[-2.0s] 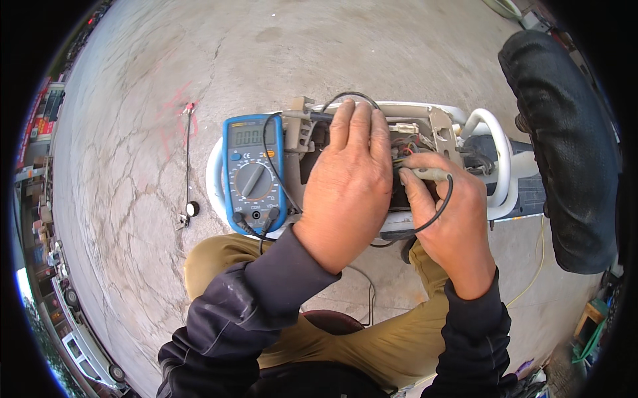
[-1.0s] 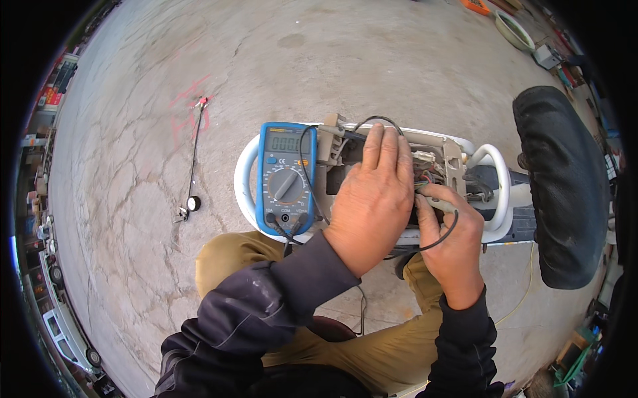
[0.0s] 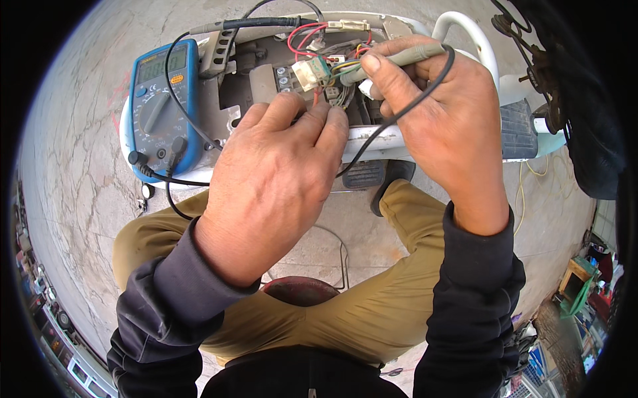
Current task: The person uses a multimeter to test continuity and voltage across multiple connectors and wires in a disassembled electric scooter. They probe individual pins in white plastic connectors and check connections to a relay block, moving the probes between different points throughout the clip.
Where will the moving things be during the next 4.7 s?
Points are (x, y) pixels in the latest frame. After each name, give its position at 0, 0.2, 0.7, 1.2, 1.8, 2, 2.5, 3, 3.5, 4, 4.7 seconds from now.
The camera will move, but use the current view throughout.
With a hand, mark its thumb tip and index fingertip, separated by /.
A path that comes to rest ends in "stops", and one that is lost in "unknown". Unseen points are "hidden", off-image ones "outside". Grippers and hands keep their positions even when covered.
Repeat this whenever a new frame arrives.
gray multimeter probe: (401, 60) (400, 70) (385, 66) (400, 106) (410, 128) (422, 116) (405, 109) (409, 80) (404, 72) (444, 59) (432, 86)
white and green multi-pin connector: (311, 73) (309, 71) (315, 75) (336, 90) (356, 101) (357, 101) (340, 99) (323, 77) (317, 71) (312, 72) (304, 70)
left hand: (325, 157)/(336, 112) (319, 160)/(337, 107) (336, 155)/(336, 124) (341, 172)/(346, 119) (355, 182)/(352, 129) (357, 183)/(352, 130) (343, 182)/(346, 126) (330, 156)/(342, 108) (315, 155)/(342, 108) (330, 145)/(333, 127) (320, 158)/(337, 112)
right hand: (363, 62)/(370, 62) (362, 71)/(365, 64) (357, 73)/(362, 64) (374, 103)/(375, 87) (388, 117)/(385, 104) (392, 116)/(393, 101) (377, 108)/(379, 89) (366, 75)/(376, 73) (367, 68)/(374, 68) (408, 43)/(410, 53) (400, 85)/(399, 81)

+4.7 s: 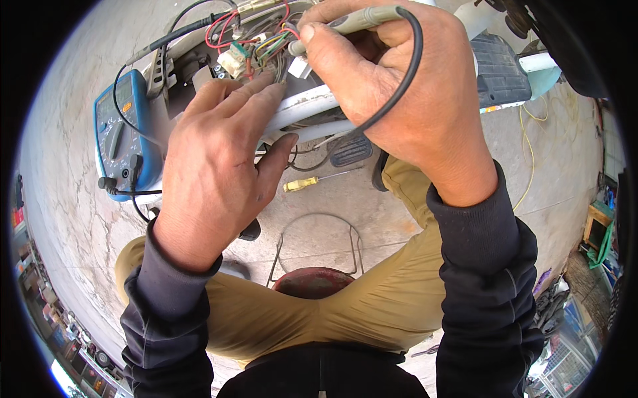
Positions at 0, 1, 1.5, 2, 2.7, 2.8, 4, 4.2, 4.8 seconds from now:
gray multimeter probe: (351, 23) (338, 30) (340, 24) (341, 25) (345, 26) (345, 26) (330, 34) (324, 38) (331, 38)
left hand: (278, 139)/(279, 89) (280, 139)/(278, 86) (273, 133)/(284, 73) (275, 136)/(276, 78) (278, 138)/(278, 76) (278, 137)/(278, 75) (274, 141)/(278, 83) (275, 142)/(279, 81) (275, 135)/(285, 77)
right hand: (312, 34)/(315, 32) (299, 39)/(305, 36) (299, 29)/(303, 31) (299, 30)/(303, 29) (306, 35)/(306, 35) (306, 35)/(306, 35) (299, 41)/(299, 39) (298, 40)/(295, 32) (306, 40)/(309, 36)

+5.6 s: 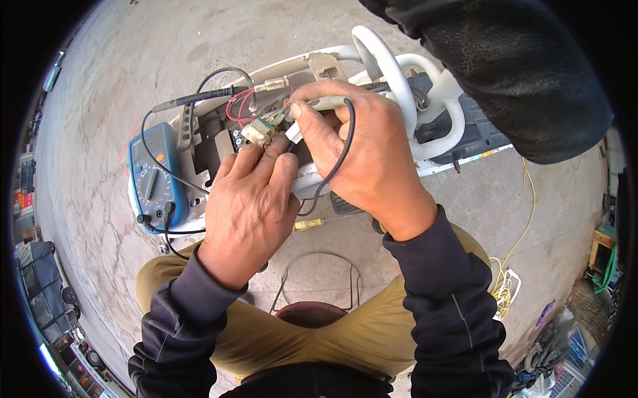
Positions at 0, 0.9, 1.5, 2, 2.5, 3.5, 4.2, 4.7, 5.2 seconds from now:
gray multimeter probe: (321, 103) (316, 111) (316, 109) (319, 109) (314, 108) (348, 122) (331, 127) (325, 134) (345, 131)
white and green multi-pin connector: (257, 131) (257, 133) (257, 133) (258, 132) (257, 134) (289, 134) (291, 136) stops
left hand: (283, 196)/(286, 171) (284, 197)/(286, 169) (284, 197)/(287, 169) (283, 196)/(286, 169) (284, 196)/(288, 167) (307, 193)/(302, 168) (310, 192)/(304, 166) (313, 197)/(306, 169) (314, 195)/(306, 173)
right hand: (296, 109)/(299, 101) (297, 117)/(295, 106) (295, 114)/(293, 104) (294, 114)/(294, 104) (294, 115)/(295, 106) (318, 125)/(321, 114) (309, 131)/(309, 119) (308, 140)/(304, 126) (320, 135)/(321, 125)

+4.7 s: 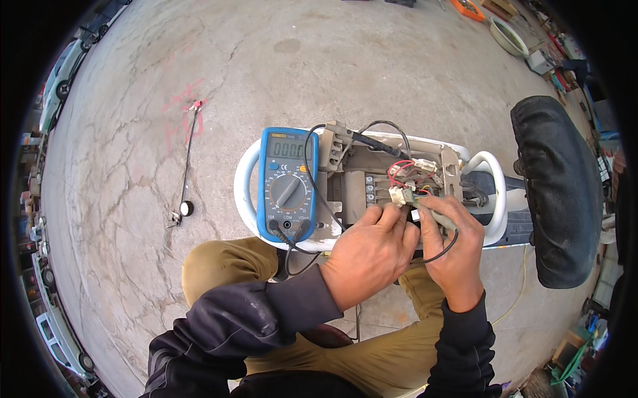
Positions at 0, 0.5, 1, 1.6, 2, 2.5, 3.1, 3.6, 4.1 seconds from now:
gray multimeter probe: (437, 216) (445, 217) (443, 211) (441, 198) (448, 192) (456, 191) (454, 204) (456, 210) (453, 210)
white and green multi-pin connector: (401, 196) (401, 197) (397, 195) (391, 184) (392, 183) (392, 184) (398, 193) stops
left hand: (394, 250)/(399, 227) (396, 248)/(399, 231) (393, 247)/(401, 226) (383, 237)/(394, 225) (385, 238)/(393, 226) (384, 242)/(396, 223) (393, 245)/(396, 229) stops
right hand: (421, 213)/(425, 202) (427, 211)/(429, 203) (425, 208)/(428, 199) (431, 201)/(431, 187) (433, 196)/(435, 190) (440, 188)/(438, 189) (436, 198)/(437, 196) (439, 206)/(433, 203) (435, 203)/(432, 200)

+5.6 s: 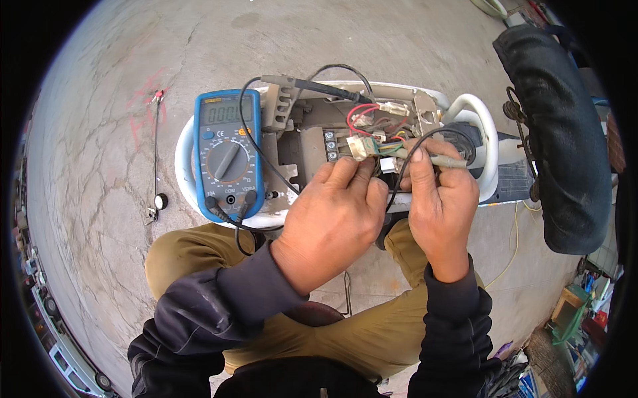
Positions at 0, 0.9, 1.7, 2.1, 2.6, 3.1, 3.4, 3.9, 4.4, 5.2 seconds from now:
gray multimeter probe: (435, 159) (430, 167) (480, 173) (476, 175) (474, 188) (445, 179) (457, 186) (487, 185) (454, 152) (429, 132)
white and green multi-pin connector: (362, 147) (360, 147) (356, 142) (345, 132) (358, 133) (355, 138) hidden hidden hidden hidden
left hand: (366, 208)/(370, 186) (366, 207)/(366, 186) (351, 210)/(373, 177) (349, 191)/(358, 156) (362, 153)/(380, 145) (352, 157)/(378, 148) (355, 157)/(377, 145) (363, 149)/(367, 141) (366, 161)/(368, 148) (374, 172)/(366, 164)
right hand: (413, 149)/(404, 156) (411, 155)/(405, 168) (460, 156)/(452, 153) (460, 159)/(454, 158) (461, 178)/(454, 170) (435, 176)/(430, 167) (448, 178)/(442, 173) (475, 170)/(457, 190) (438, 145)/(436, 122) (416, 143)/(418, 116)

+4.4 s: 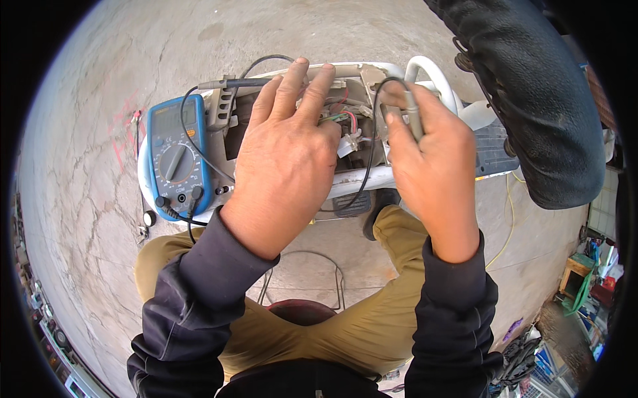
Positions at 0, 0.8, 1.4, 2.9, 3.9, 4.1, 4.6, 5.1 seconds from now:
gray multimeter probe: (413, 119) (386, 106) (393, 122) (446, 118) (431, 122) (410, 123) (399, 121) (399, 119)
white and green multi-pin connector: hidden hidden hidden hidden (320, 126) (312, 124) (306, 122) (306, 120)
left hand: (322, 146)/(322, 132) (330, 155)/(322, 148) (324, 154)/(324, 147) (326, 150)/(324, 138) (326, 149)/(324, 138) (320, 149)/(321, 135) (311, 148)/(319, 127) (311, 149)/(321, 123)
right hand: (392, 115)/(387, 93) (373, 119)/(372, 91) (396, 132)/(395, 104) (406, 114)/(391, 104) (394, 110)/(385, 111) (379, 113)/(378, 108) (373, 112)/(374, 103) (373, 109)/(376, 103)

